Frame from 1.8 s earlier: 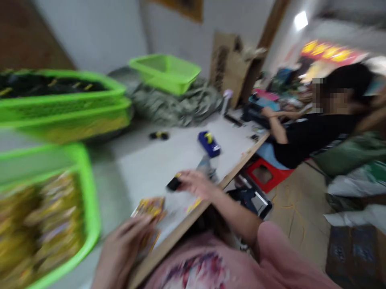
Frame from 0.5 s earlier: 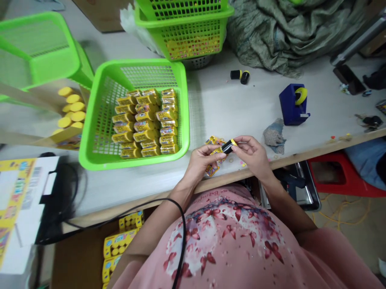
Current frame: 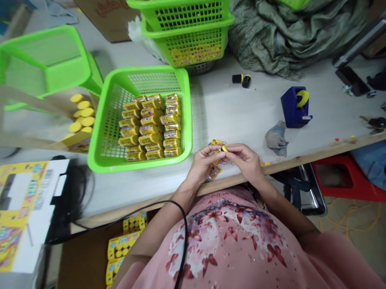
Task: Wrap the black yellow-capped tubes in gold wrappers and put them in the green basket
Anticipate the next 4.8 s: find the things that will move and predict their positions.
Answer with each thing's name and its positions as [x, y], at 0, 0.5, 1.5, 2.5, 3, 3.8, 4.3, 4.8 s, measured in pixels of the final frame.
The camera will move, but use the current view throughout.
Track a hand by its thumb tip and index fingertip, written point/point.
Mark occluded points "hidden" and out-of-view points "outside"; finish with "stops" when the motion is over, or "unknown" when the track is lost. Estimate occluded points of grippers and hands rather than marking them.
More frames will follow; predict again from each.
small grey-blue cloth: [277, 139] [277, 139] [277, 139] [277, 139] [277, 139] [273, 142] [270, 144] [271, 144]
left hand: [227, 154]/[223, 149] [225, 152]/[226, 151] [225, 152]/[220, 142] [229, 156]/[224, 145] [228, 162]/[222, 144] [219, 153]/[221, 147] [204, 148]/[203, 140] [216, 150]/[218, 148]
right hand: [228, 154]/[227, 151] [232, 151]/[228, 144] [222, 158]/[224, 139] [223, 157]/[224, 140] [231, 151]/[220, 147] [221, 120]/[218, 117] [264, 143]/[263, 138] [229, 160]/[222, 160]

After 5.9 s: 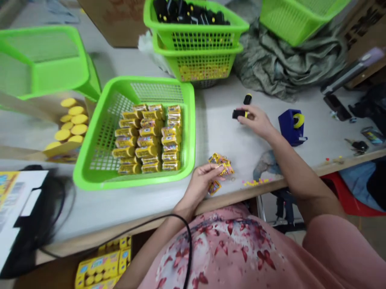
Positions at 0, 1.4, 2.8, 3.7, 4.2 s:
black tube with yellow cap: [239, 114] [230, 170] [220, 168] stops
left hand: [226, 170]/[222, 171] [231, 176]/[225, 168] [229, 174]/[221, 159] [227, 173]/[222, 168] [226, 172]/[224, 163]
right hand: [237, 120]/[234, 112] [232, 175]/[226, 167] [225, 166]/[225, 162] [221, 176]/[220, 162] [223, 177]/[224, 160]

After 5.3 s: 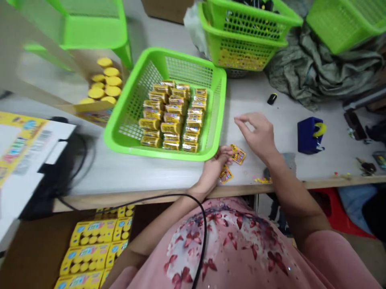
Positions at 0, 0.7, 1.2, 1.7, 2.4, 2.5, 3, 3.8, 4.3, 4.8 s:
black tube with yellow cap: [272, 99] [272, 99] [272, 99] [272, 99] [258, 154] [258, 153] [247, 154] [240, 166] [242, 154] [244, 162]
left hand: [232, 155]/[232, 151] [242, 156]/[238, 160] [248, 164]/[241, 170] [246, 160]/[240, 163] [248, 163]/[242, 158] [248, 163]/[242, 157] [246, 162]/[240, 154] [247, 159]/[246, 156] [248, 161]/[240, 149] [248, 160]/[247, 162]
right hand: [237, 121]/[232, 121] [247, 171]/[238, 168] [244, 162]/[241, 166] [270, 93]/[273, 93] [264, 154]/[258, 147] [263, 153]/[257, 147] [250, 157]/[252, 150] [252, 166]/[243, 154] [240, 161]/[247, 147] [243, 168]/[251, 150]

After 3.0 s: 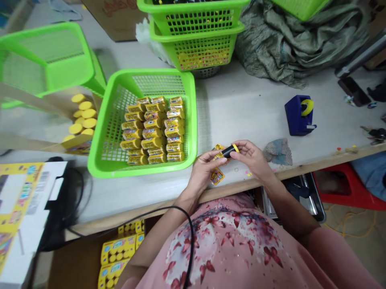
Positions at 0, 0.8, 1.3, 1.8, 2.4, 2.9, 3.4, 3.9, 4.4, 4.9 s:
black tube with yellow cap: [229, 151] [224, 165] [225, 152] [227, 160] [219, 159] [215, 138] hidden hidden hidden hidden
gold printed wrapper: [220, 155] [223, 167] [225, 152] [227, 160] [218, 159] [215, 138] hidden hidden hidden hidden
small grey-blue cloth: [278, 152] [278, 152] [278, 152] [278, 152] [278, 152] [278, 152] [278, 152] [282, 153] [305, 154] [305, 154]
left hand: [227, 160]/[222, 153] [226, 157]/[228, 154] [230, 159]/[222, 147] [228, 158]/[230, 159] [228, 160]/[224, 152] [234, 173]/[232, 159] [234, 174]/[235, 171] [218, 160]/[221, 156] [213, 176]/[212, 172] [214, 177]/[215, 177]
right hand: [230, 154]/[234, 146] [233, 163]/[224, 153] [224, 160]/[230, 143] [228, 166]/[229, 147] [224, 167]/[217, 150] [220, 146]/[214, 135] [184, 140]/[182, 132] [289, 149]/[283, 144] [236, 173]/[232, 172] [226, 177]/[222, 170]

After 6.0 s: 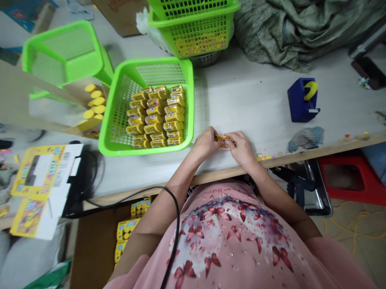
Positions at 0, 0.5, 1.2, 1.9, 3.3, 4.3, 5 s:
stack of gold wrappers: [224, 141] [215, 155] [214, 161] [216, 163] [216, 153] stops
left hand: [222, 143]/[218, 137] [214, 162]/[213, 148] [209, 168]/[211, 151] [211, 170]/[210, 151] [210, 165]/[202, 141] [212, 167]/[209, 141] [213, 156]/[207, 150]
right hand: [228, 141]/[222, 136] [222, 160]/[214, 143] [220, 165]/[209, 153] [219, 167]/[209, 156] [221, 157]/[214, 150] [220, 159]/[213, 146] [232, 149]/[229, 141]

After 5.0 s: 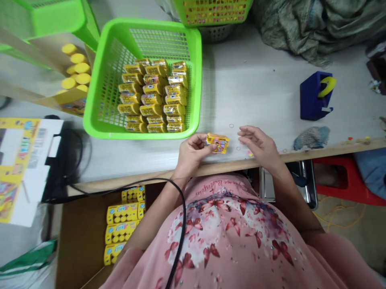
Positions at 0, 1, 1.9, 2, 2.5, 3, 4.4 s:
stack of gold wrappers: [218, 144] [223, 156] [226, 162] [231, 163] [220, 145] [222, 142] [228, 138]
left hand: [220, 147]/[212, 141] [223, 159]/[219, 150] [225, 162]/[223, 155] [230, 166]/[228, 157] [221, 145]/[216, 143] [222, 142]/[213, 138] [222, 141]/[223, 136]
right hand: [240, 141]/[236, 133] [230, 154]/[228, 152] [240, 150]/[234, 134] [237, 149]/[234, 132] [234, 150]/[234, 122] [229, 148]/[253, 108] [228, 163]/[223, 156]

